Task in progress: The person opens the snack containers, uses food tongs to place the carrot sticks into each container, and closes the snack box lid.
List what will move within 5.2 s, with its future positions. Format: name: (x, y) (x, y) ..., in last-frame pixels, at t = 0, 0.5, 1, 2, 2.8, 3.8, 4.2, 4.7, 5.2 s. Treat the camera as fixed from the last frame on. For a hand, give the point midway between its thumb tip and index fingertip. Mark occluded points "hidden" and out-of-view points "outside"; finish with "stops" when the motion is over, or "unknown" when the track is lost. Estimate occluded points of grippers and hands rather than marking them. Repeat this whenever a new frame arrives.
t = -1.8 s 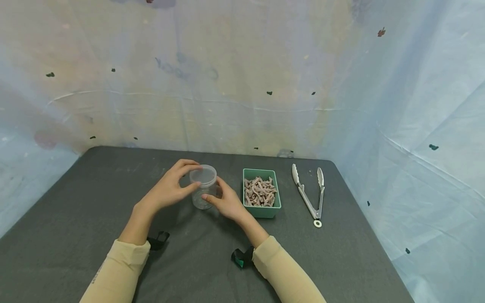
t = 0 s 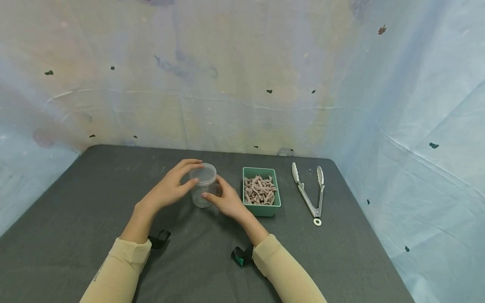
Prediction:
clear round plastic lid: (203, 173) (203, 172) (203, 172) (203, 172) (203, 172) (183, 158) (169, 164) (169, 182) (168, 188)
left hand: (198, 173) (199, 175) (199, 174) (199, 174) (199, 174) (177, 160) (164, 164) (165, 181) (165, 188)

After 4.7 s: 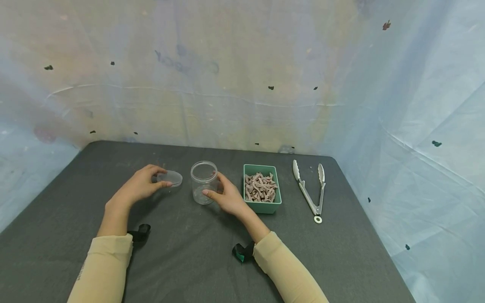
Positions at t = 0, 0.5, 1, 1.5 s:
clear round plastic lid: (170, 178) (168, 185) (169, 188) (169, 189)
left hand: (166, 178) (166, 185) (165, 190) (168, 180)

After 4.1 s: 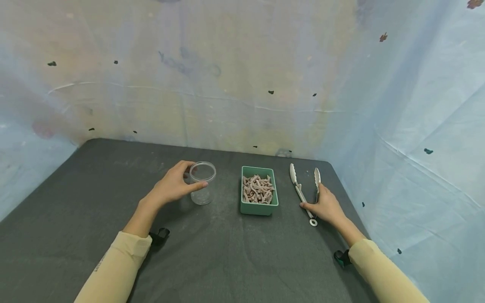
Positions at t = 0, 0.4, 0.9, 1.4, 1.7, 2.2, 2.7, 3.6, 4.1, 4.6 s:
metal food tongs with white tips: (307, 195) (311, 195) (318, 191) (321, 189) (320, 187) (313, 183) (301, 184) (284, 188) stops
right hand: (308, 193) (314, 193) (317, 192) (319, 188) (317, 185) (311, 185) (299, 188) (283, 191) stops

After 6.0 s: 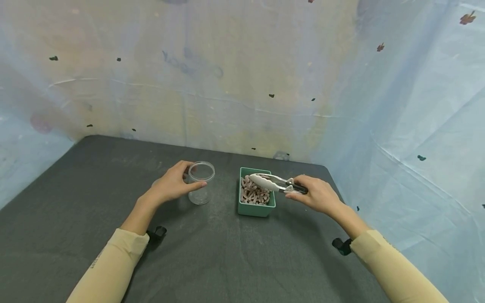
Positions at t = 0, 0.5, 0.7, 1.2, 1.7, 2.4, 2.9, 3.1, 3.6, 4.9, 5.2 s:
metal food tongs with white tips: (287, 185) (289, 183) (290, 182) (290, 178) (290, 174) (280, 168) (269, 165) (264, 165) (250, 164) (234, 170) (233, 169)
bunch of pinkish snack sticks: (251, 181) (252, 176) (253, 174) (255, 168) (255, 163) (244, 157) (231, 156) (226, 156) (211, 156) (196, 169) (196, 170)
right hand: (286, 192) (287, 190) (288, 190) (290, 186) (290, 183) (280, 177) (270, 174) (264, 172) (250, 170) (233, 174) (233, 174)

